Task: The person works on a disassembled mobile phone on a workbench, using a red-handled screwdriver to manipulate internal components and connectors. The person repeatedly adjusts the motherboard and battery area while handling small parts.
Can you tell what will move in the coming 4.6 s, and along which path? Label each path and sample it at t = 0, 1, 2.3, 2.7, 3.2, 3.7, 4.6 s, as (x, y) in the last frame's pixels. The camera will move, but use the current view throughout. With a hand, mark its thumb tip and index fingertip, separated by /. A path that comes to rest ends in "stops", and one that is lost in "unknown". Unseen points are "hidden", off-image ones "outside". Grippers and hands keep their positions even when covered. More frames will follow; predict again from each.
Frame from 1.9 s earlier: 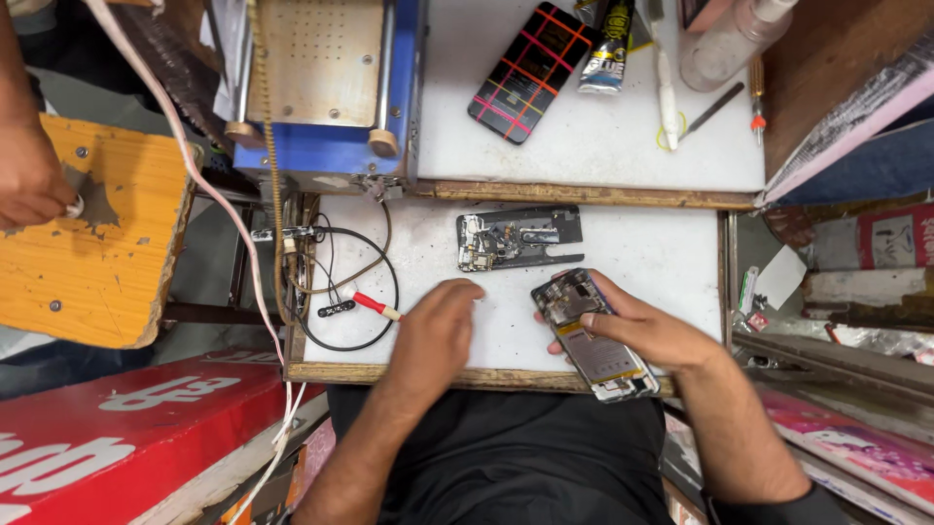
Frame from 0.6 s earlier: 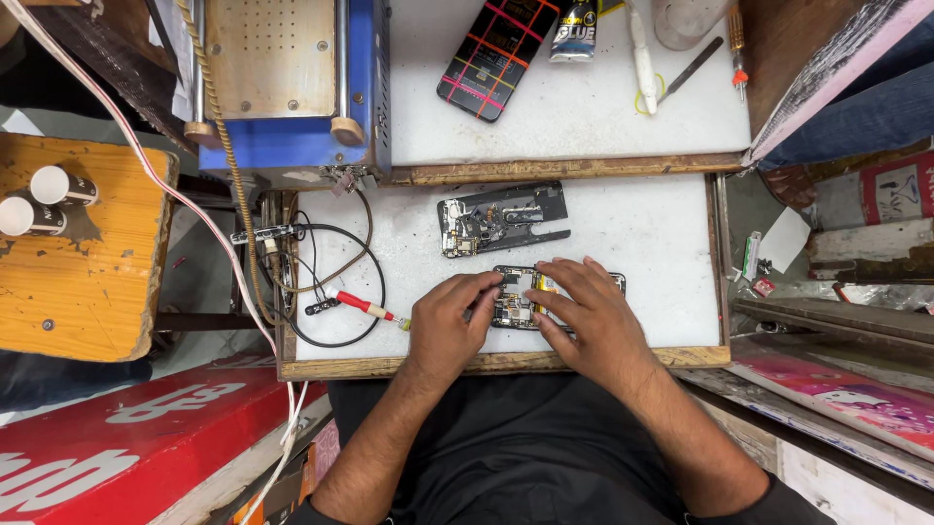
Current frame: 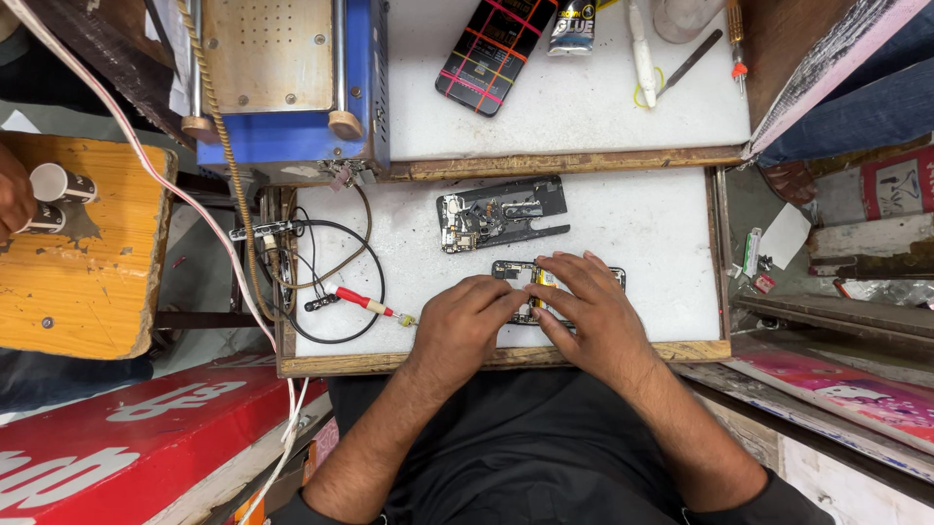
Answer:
left hand: (500, 306)/(518, 289) (483, 313)/(493, 289) (451, 289)/(449, 275) (447, 294)/(445, 283) (447, 298)/(447, 287) (447, 299)/(448, 286) (481, 302)/(480, 291)
right hand: (537, 314)/(528, 287) (539, 309)/(528, 285) (514, 308)/(508, 292) (509, 299)/(502, 285) (504, 292)/(501, 279) (498, 297)/(503, 285) (535, 296)/(513, 272)

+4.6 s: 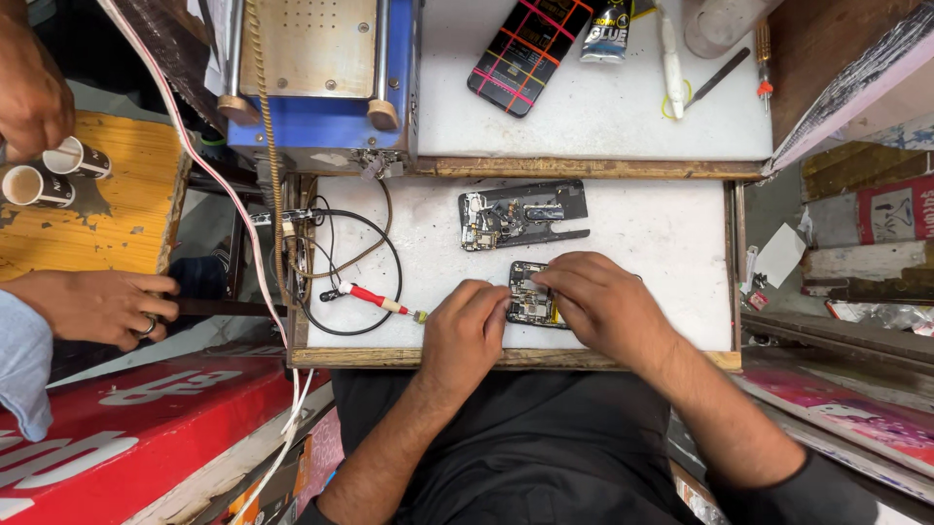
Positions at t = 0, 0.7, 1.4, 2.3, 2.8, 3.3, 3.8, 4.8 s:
opened blue phone with exposed motherboard and battery: (566, 296) (577, 297) (582, 316) (569, 323) (559, 324) (553, 324) stops
left hand: (505, 303)/(505, 292) (512, 305)/(513, 290) (505, 319)/(503, 309) (498, 320)/(495, 303) (490, 327)/(492, 303) (488, 323)/(497, 299) (481, 327)/(488, 299) (486, 312)/(489, 296)
right hand: (559, 300)/(540, 275) (596, 308)/(604, 264) (601, 343)/(610, 264) (583, 347)/(581, 290) (572, 348)/(564, 290) (561, 349)/(547, 290) stops

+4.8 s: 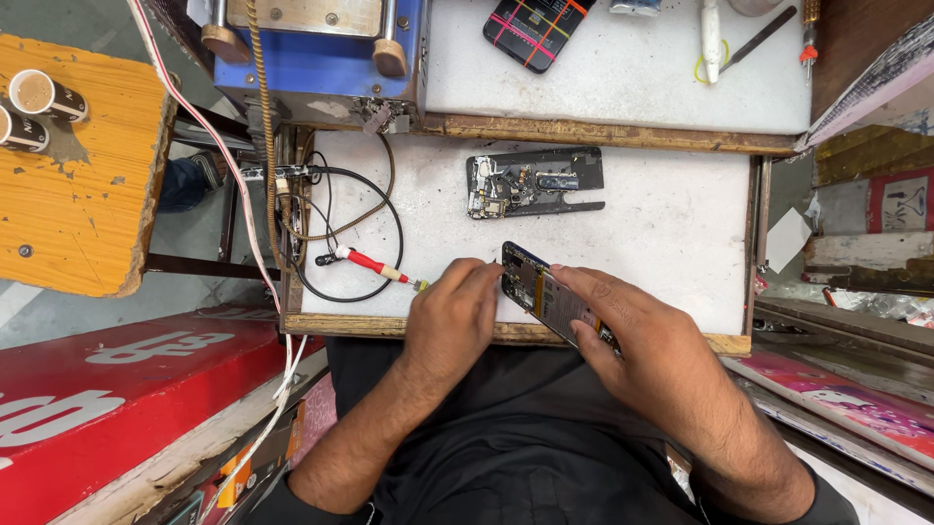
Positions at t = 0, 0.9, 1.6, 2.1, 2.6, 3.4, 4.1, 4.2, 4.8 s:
opened blue phone with exposed motherboard and battery: (559, 300) (587, 273) (584, 269) stops
small white pry blade: hidden (481, 234) (432, 179) stops
left hand: (492, 285)/(496, 268) (491, 217)/(488, 212) (442, 202)/(441, 186) (516, 295)/(516, 269) (498, 288)/(508, 265) (526, 304)/(533, 278) (540, 306)/(542, 284) stops
right hand: (575, 330)/(560, 267) (612, 271)/(608, 233) (602, 283)/(592, 259) (572, 294)/(559, 267) (570, 290)/(559, 269) (576, 290)/(562, 266) (578, 288)/(563, 266) (580, 287)/(565, 264) (563, 281)/(570, 233)

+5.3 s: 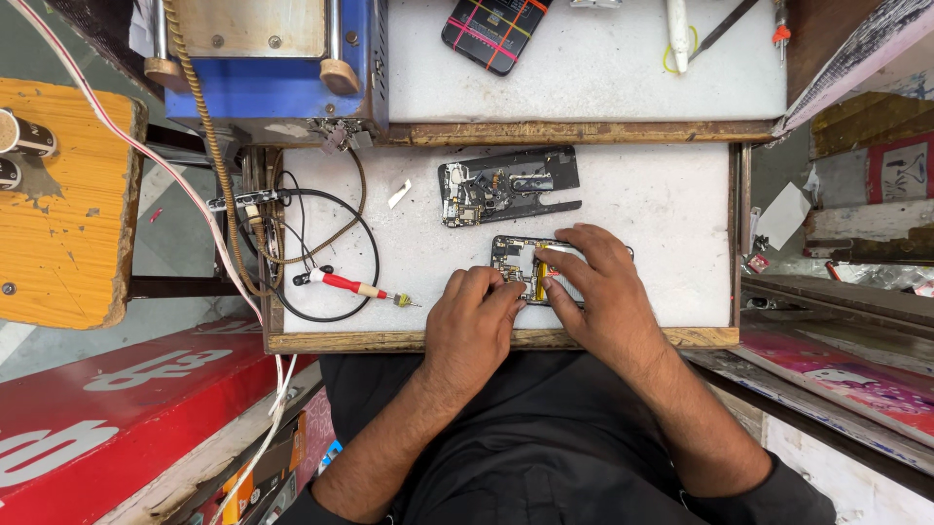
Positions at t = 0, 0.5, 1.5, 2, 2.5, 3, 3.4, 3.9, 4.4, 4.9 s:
opened blue phone with exposed motherboard and battery: (555, 271) (555, 273) (558, 271) (560, 280) (555, 317) (536, 302) stops
left hand: (522, 305)/(521, 284) (518, 302)/(517, 285) (481, 284)/(482, 260) (493, 294)/(487, 253) (518, 320)/(525, 293) (509, 308)/(513, 281) (402, 215)/(402, 213) (427, 218)/(424, 208) (505, 296)/(516, 279) (501, 299)/(514, 283)
right hand: (548, 284)/(542, 255) (545, 300)/(532, 268) (535, 305)/(537, 292) (532, 302)/(533, 264) (557, 334)/(559, 288) (535, 313)/(540, 289) (534, 308)/(538, 285) (529, 303)/(541, 284) stops

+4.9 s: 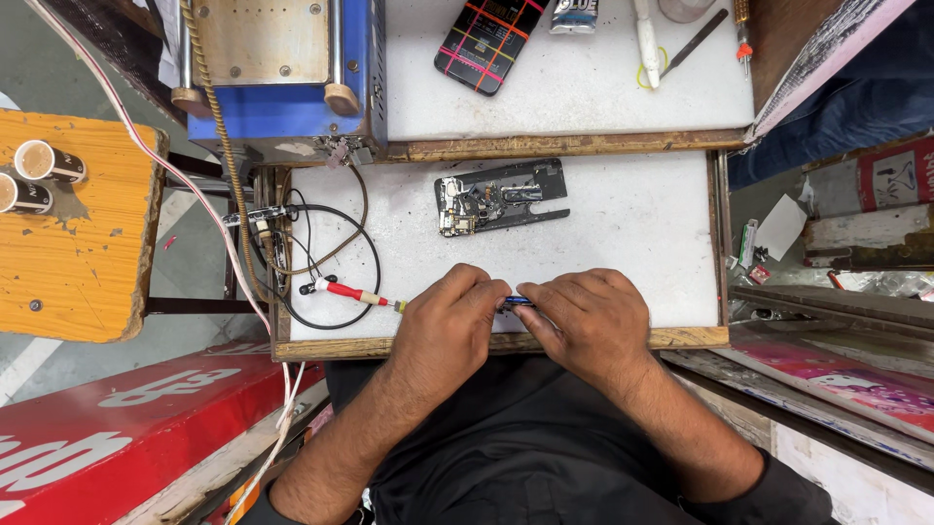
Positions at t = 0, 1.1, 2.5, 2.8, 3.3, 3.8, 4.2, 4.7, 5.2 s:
opened blue phone with exposed motherboard and battery: (520, 302) (515, 303) (541, 287) (541, 287) (541, 287) (542, 279) (538, 237) (557, 233) (557, 240)
small white pry blade: hidden (516, 287) (497, 252) (499, 252) (503, 253) hidden hidden hidden hidden
left hand: (492, 302)/(503, 287) (505, 279)/(511, 284) (489, 261)/(492, 260) (494, 253)/(496, 246) (508, 252)/(500, 252) (486, 197)/(491, 182) (479, 263)/(467, 232) (528, 245)/(527, 226) (530, 246)/(528, 222)
right hand: (516, 307)/(528, 289) (517, 311)/(527, 294) (511, 284)/(515, 208) (510, 282)/(516, 204) (507, 281)/(515, 199) (515, 268)/(505, 202) (548, 222)/(537, 184) (584, 219)/(577, 198) (586, 236)/(577, 207)

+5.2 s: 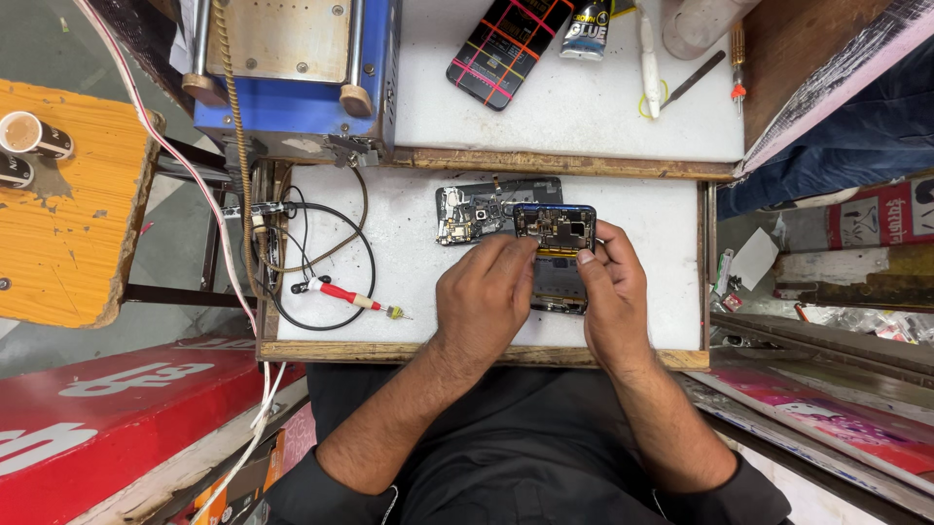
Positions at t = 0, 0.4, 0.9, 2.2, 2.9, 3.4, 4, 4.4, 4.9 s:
opened blue phone with exposed motherboard and battery: (556, 257) (558, 258) (553, 262) (579, 255) (584, 254) (583, 256) (581, 256) (587, 257) (589, 257)
left hand: (530, 261)/(530, 238) (532, 259)/(531, 242) (530, 256)/(528, 242) (332, 218)/(320, 202) (338, 143)/(316, 136) (335, 142)/(328, 147) (516, 244)/(516, 227) (542, 243)/(543, 226) (545, 244)/(546, 227)
right hand: (583, 255)/(575, 226) (584, 257)/(578, 228) (577, 263)/(573, 232) (584, 249)/(597, 221) (589, 249)/(600, 224) stops

